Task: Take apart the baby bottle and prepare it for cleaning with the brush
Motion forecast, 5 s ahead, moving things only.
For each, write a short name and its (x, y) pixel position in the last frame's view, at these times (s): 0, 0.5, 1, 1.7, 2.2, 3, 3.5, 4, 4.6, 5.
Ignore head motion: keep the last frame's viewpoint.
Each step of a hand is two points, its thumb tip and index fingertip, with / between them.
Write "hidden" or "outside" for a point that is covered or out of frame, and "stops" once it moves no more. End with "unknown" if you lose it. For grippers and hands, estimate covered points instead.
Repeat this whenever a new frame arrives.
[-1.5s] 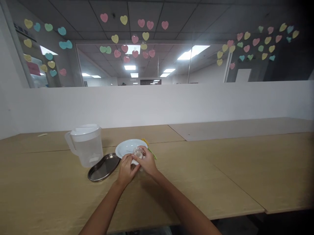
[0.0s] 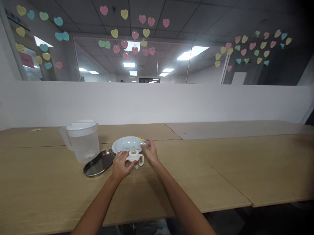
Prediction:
clear dome bottle cap: (144, 143) (142, 146) (137, 146) (127, 145) stops
white screw collar ring: (133, 155) (134, 155) (134, 154) (134, 154) (134, 152) (133, 153) (134, 155) (136, 149) (152, 137) (150, 139)
silicone nipple with straw: (133, 149) (134, 150) (135, 149) (134, 150) (134, 148) (133, 147) (135, 153) (137, 146) (157, 138) (155, 140)
right hand: (142, 145)/(145, 140) (141, 147)/(144, 143) (139, 147)/(139, 143) (129, 155)/(133, 150) (130, 158)/(131, 149) (139, 151)/(139, 140) (135, 148)/(133, 143) (133, 154)/(134, 144) (152, 138)/(153, 133) (150, 140)/(153, 135)

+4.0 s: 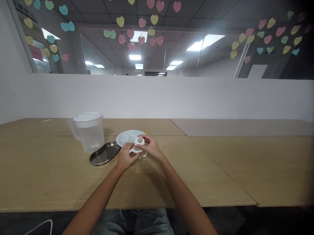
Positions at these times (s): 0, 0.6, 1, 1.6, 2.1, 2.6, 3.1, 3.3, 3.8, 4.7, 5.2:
white screw collar ring: (140, 142) (156, 131) (154, 133) (147, 137) (147, 140) (147, 141) (150, 140) (149, 142) (137, 147) (134, 147) (134, 148)
silicone nipple with straw: (140, 139) (161, 132) (159, 135) (150, 138) hidden hidden hidden hidden hidden hidden (139, 143)
right hand: (137, 147)/(138, 137) (156, 132)/(158, 128) (154, 134)/(157, 130) (146, 136)/(149, 133) (149, 133)/(146, 135) (150, 131)/(146, 136) (154, 131)/(148, 134) (152, 131)/(147, 137) (138, 144)/(137, 141) (139, 144)/(135, 142) (137, 140)/(138, 140)

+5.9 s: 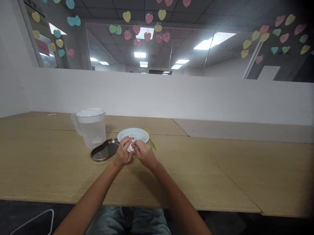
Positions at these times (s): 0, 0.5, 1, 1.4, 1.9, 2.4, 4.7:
white screw collar ring: (131, 147) (129, 151) (122, 139) (125, 141) (127, 143) (126, 142) (130, 142)
silicone nipple with straw: (133, 143) (142, 137) (150, 132) (148, 138) (145, 141) (142, 140) hidden
translucent plastic pitcher: (92, 127) (92, 127) (92, 127) (92, 127) (92, 127) (92, 127) (85, 121)
left hand: (134, 153)/(133, 142) (124, 146)/(133, 145) (124, 140)/(124, 135) (128, 141)/(127, 140) (128, 142)/(129, 142) (128, 142)/(129, 143) (97, 130)/(74, 123)
right hand: (134, 145)/(133, 149) (130, 151)/(133, 152) (151, 135)/(148, 130) (146, 139)/(146, 137) (145, 136)/(143, 141) (143, 137)/(141, 142) (151, 136)/(147, 138)

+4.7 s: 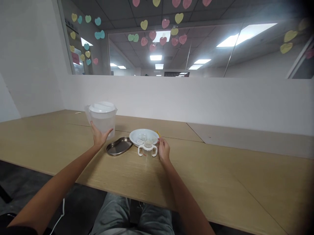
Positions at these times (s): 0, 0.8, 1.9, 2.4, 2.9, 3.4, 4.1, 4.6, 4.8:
translucent plastic pitcher: (103, 119) (103, 125) (106, 125) stops
left hand: (112, 128)/(95, 120) (113, 130)/(92, 125) (127, 153)/(126, 152) (130, 151)/(129, 150) (120, 153)/(122, 153) (102, 149)/(102, 144) (116, 145)/(114, 139) (117, 143)/(119, 137) (116, 142)/(118, 138)
right hand: (161, 138)/(157, 139) (163, 149)/(163, 147) (163, 150)/(161, 146) (162, 149)/(161, 146) (162, 149)/(160, 147) (162, 150)/(160, 146) (161, 149)/(160, 146) stops

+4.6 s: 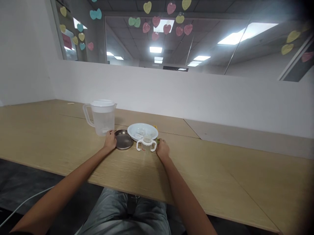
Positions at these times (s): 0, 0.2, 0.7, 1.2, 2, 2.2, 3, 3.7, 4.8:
silicone nipple with straw: hidden hidden hidden hidden hidden hidden (154, 134) (153, 116) (124, 128)
yellow sponge brush with green handle: (158, 135) (158, 135) (158, 135) (158, 135) (158, 135) (158, 135) (158, 135) (167, 128) (161, 134)
left hand: (114, 136)/(116, 130) (113, 135)/(115, 131) (113, 134)/(116, 133) (119, 127)/(122, 126) (152, 131)/(155, 128) (156, 136)/(159, 132) (152, 136)/(155, 134) (151, 118)/(156, 114) (129, 121)/(131, 121)
right hand: (158, 143)/(158, 142) (158, 143)/(158, 142) (157, 142)/(158, 142) (159, 144)/(162, 138) (158, 140)/(160, 141) (157, 141)/(159, 141) (156, 142)/(158, 142) (164, 130)/(164, 130) (164, 136)/(162, 133)

